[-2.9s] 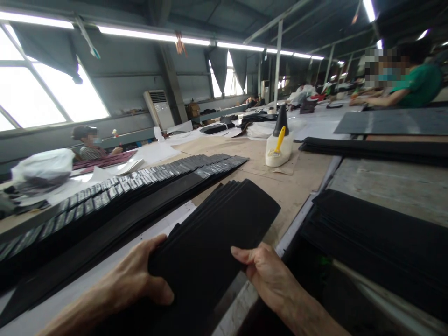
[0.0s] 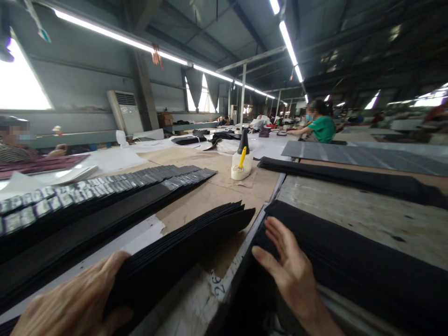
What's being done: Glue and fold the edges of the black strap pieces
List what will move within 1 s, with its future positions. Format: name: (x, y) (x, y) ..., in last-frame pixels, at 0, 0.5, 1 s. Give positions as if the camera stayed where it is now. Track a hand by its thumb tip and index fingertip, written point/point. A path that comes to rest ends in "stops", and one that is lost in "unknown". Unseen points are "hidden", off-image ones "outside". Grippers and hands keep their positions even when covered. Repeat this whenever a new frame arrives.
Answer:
right hand: (257, 243)/(269, 219) (217, 229)/(220, 198) (205, 239)/(205, 211)

